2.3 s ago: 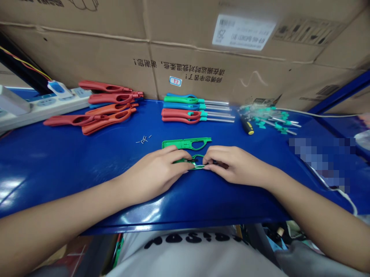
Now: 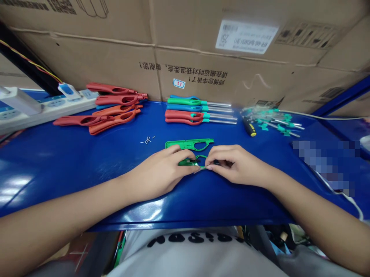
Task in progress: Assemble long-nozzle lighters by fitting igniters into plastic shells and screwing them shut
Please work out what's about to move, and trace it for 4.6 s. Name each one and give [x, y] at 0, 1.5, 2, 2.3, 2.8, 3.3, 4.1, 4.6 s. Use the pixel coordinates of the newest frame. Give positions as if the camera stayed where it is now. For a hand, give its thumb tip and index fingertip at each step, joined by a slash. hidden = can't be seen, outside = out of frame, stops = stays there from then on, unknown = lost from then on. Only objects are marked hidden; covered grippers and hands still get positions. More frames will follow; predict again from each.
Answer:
right hand: [209, 167]/[206, 170] [210, 168]/[203, 167] [212, 164]/[210, 168] [211, 168]/[210, 171] [211, 172]/[205, 171] [209, 174]/[202, 171] [267, 127]/[265, 120] [267, 128]/[264, 125]

